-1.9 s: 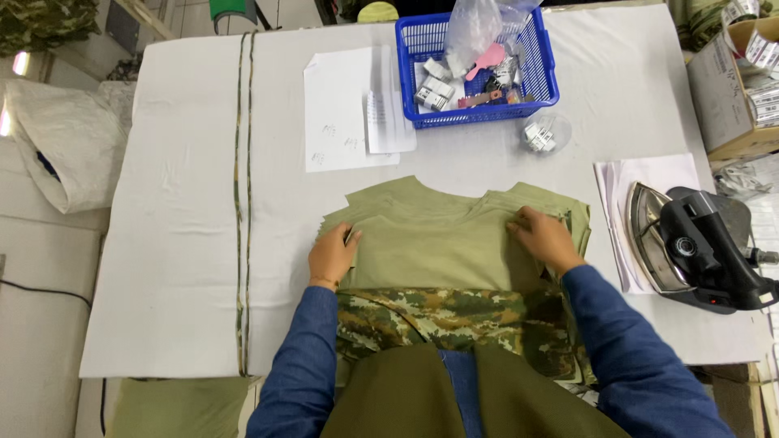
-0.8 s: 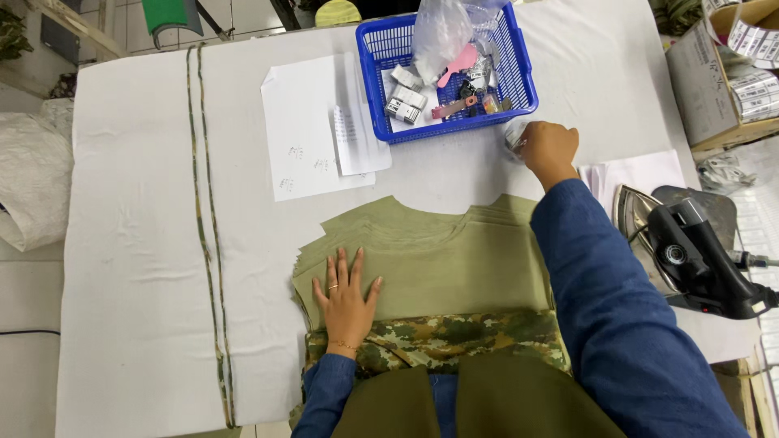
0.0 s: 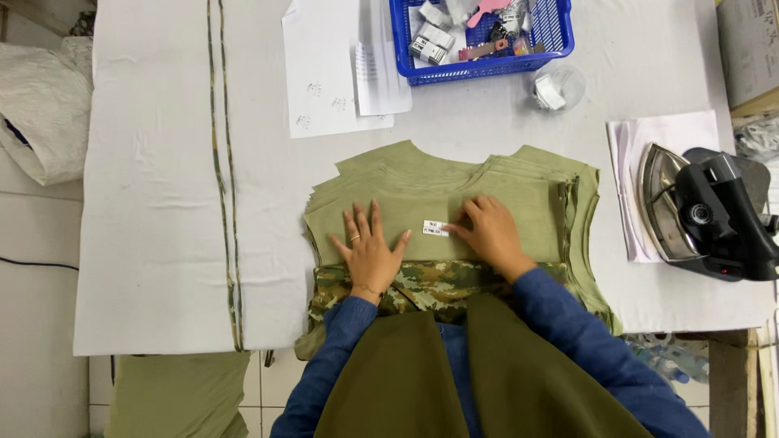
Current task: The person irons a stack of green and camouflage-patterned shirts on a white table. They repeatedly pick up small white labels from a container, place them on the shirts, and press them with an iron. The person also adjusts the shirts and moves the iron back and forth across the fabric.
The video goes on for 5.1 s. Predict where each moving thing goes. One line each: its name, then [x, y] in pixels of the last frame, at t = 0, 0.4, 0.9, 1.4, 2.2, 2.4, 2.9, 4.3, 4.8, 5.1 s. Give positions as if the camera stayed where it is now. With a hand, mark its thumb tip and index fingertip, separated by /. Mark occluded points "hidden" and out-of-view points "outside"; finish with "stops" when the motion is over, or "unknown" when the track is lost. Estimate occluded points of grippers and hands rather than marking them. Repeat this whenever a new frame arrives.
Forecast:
black steam iron: [706, 214] [706, 214] [706, 214] [698, 207] [497, 206] [651, 207] [706, 224] stops
green and camouflage shirt panel: hidden hidden hidden hidden hidden hidden [447, 285] [444, 251] stops
left hand: [408, 232]/[374, 204] [418, 231]/[379, 193] [419, 232]/[380, 192] [349, 211]/[321, 194] [320, 210]/[310, 190] [361, 230]/[345, 216] [429, 274]/[424, 268] [390, 212]/[390, 199] [401, 215]/[385, 187] [399, 217]/[384, 188]
right hand: [449, 230]/[464, 218] [447, 226]/[462, 214] [442, 226]/[462, 215] [695, 166]/[732, 167] [450, 230]/[455, 205] [626, 168]/[644, 160] [540, 240]/[549, 236] [495, 198]/[501, 183] [562, 100]/[561, 98] [561, 89]/[579, 88]

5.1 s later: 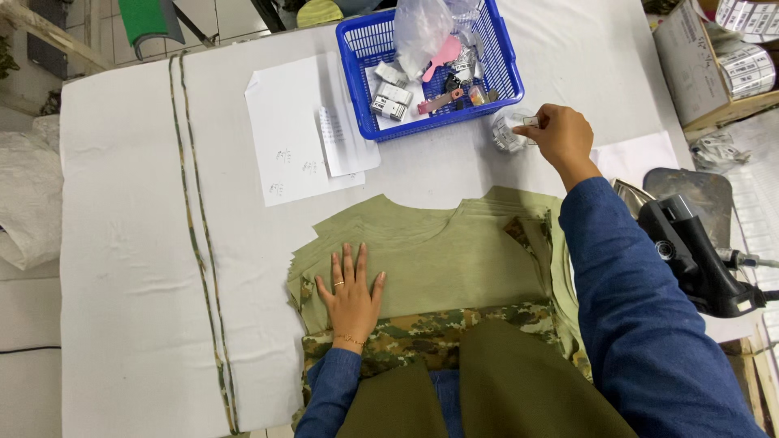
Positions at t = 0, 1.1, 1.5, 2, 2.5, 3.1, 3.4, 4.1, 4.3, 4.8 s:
black steam iron: [679, 252] [679, 252] [679, 252] [679, 252] [670, 241] [406, 276] [512, 243] [680, 238] stops
small white label: [526, 124] [420, 276] [413, 276] stops
left hand: [382, 275]/[364, 248] [403, 284]/[368, 262] [402, 284]/[361, 258] [401, 285]/[363, 259] [318, 286]/[294, 262] [302, 287]/[293, 263] [301, 284]/[292, 262] [355, 313]/[361, 308] [445, 359]/[435, 337] [452, 359]/[425, 335]
right hand: [521, 132]/[537, 129] [430, 277]/[442, 264] [424, 275]/[443, 263] [424, 277]/[444, 264] [656, 195]/[693, 201] [359, 322]/[352, 289] [478, 249]/[497, 244] [456, 330]/[451, 305] [447, 332]/[452, 334] [447, 353]/[452, 332]

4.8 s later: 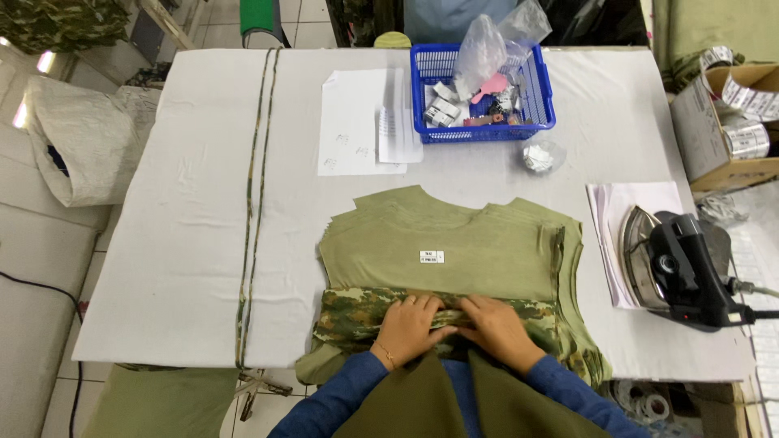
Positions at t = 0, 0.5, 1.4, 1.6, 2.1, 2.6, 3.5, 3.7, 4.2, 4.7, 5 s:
green and camouflage shirt panel: [441, 313] [448, 286] [437, 277] stops
small white label: hidden hidden hidden hidden hidden [546, 156] [558, 165] [555, 162] [440, 263] [438, 254] [438, 255]
left hand: [458, 330]/[436, 308] [361, 245]/[359, 238] [407, 253]/[396, 225] [407, 252]/[396, 225] [407, 245]/[393, 219] [406, 246]/[392, 220] [404, 247]/[390, 221] [404, 246]/[390, 221] [402, 245]/[378, 223] [426, 257]/[389, 225] [424, 259]/[390, 226]
right hand: [453, 331]/[461, 311] [534, 252]/[531, 241] [481, 230]/[482, 228] [504, 221]/[508, 212] [534, 169]/[544, 157] [542, 157]/[545, 153] [561, 158]/[560, 145] [561, 157]/[565, 147] [449, 264]/[451, 255] [448, 257]/[468, 250] [447, 259]/[468, 251]

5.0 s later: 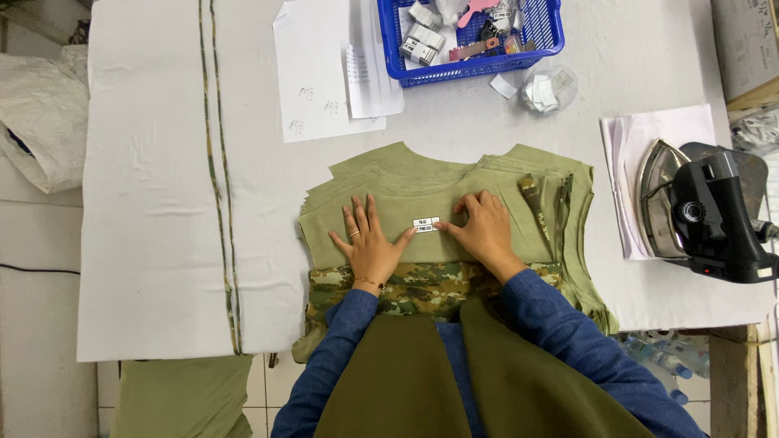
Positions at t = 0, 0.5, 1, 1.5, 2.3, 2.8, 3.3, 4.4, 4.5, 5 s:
black steam iron: [702, 213] [702, 213] [630, 197] [464, 208] [704, 205] stops
green and camouflage shirt panel: hidden hidden hidden hidden hidden [434, 284] [438, 259] [434, 251] stops
small white label: [503, 86] [503, 86] [503, 86] [503, 86] [503, 86] [503, 86] [503, 86] [481, 126] [455, 164] [426, 221]
left hand: [411, 231]/[370, 196] [394, 219]/[362, 196] [322, 214]/[308, 197] [310, 218]/[308, 199] [369, 256]/[358, 232] [390, 280]/[398, 268] [327, 210]/[324, 210] [390, 214]/[367, 189] [400, 212]/[387, 202] [408, 223]/[383, 204]
right hand: [437, 227]/[460, 214] [511, 194]/[525, 188] [599, 167]/[629, 169] [415, 230]/[416, 199] [480, 278]/[469, 279] [476, 284]/[472, 278] [549, 199]/[550, 183] [482, 138]/[478, 124] [457, 170]/[455, 160] [435, 223]/[441, 210]

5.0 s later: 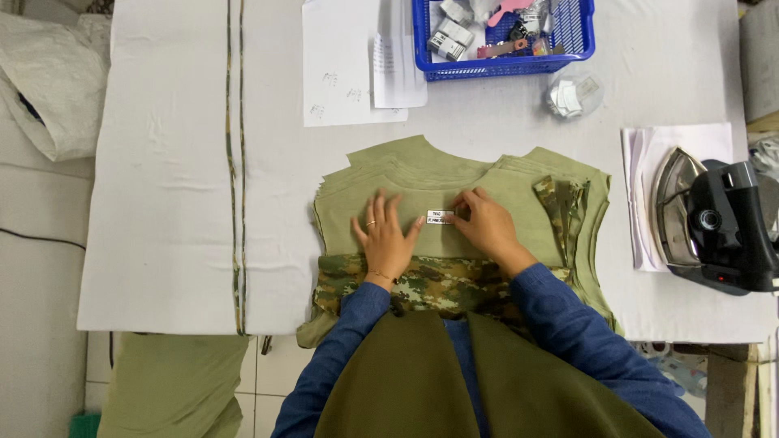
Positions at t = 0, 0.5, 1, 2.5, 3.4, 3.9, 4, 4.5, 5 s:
green and camouflage shirt panel: hidden hidden hidden hidden [442, 287] [452, 251] [451, 253] [442, 249] [442, 250]
left hand: [423, 218]/[399, 197] [427, 225]/[388, 189] [413, 213]/[386, 186] [332, 210]/[322, 194] [386, 295]/[393, 289] [374, 193]/[364, 188] [371, 188]/[362, 186] [427, 237]/[429, 204] [408, 207]/[391, 177]
right hand: [449, 220]/[456, 208] [453, 225]/[472, 211] [491, 211]/[505, 193] [717, 176]/[748, 178] [507, 303]/[498, 281] [529, 197]/[547, 182] [542, 192]/[549, 181] [501, 200]/[504, 187] [570, 108]/[577, 101]

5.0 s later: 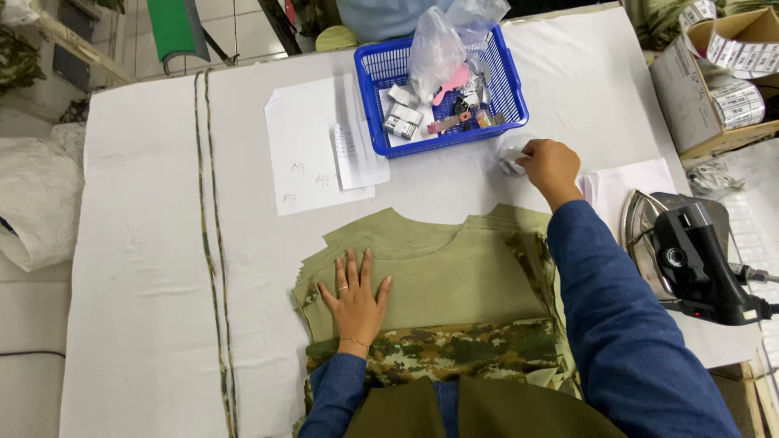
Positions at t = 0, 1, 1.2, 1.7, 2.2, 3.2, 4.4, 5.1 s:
black steam iron: [684, 259] [684, 259] [684, 259] [684, 259] [684, 259] [684, 259] [464, 269] [685, 263]
small white label: hidden [520, 163] [517, 170] [427, 309] [419, 291] [419, 288] hidden [418, 288]
left hand: [389, 279]/[368, 252] [388, 279]/[368, 255] [395, 286]/[383, 262] [428, 310]/[429, 306] [408, 296]/[367, 269] [410, 291]/[372, 263] [309, 288]/[302, 272] [367, 315]/[369, 313]
right hand: [522, 161]/[527, 154] [531, 164]/[534, 158] [529, 175]/[527, 172] [433, 315]/[432, 306] [427, 289]/[438, 274] [429, 290]/[450, 275] [428, 298]/[433, 270] [487, 320]/[470, 320]

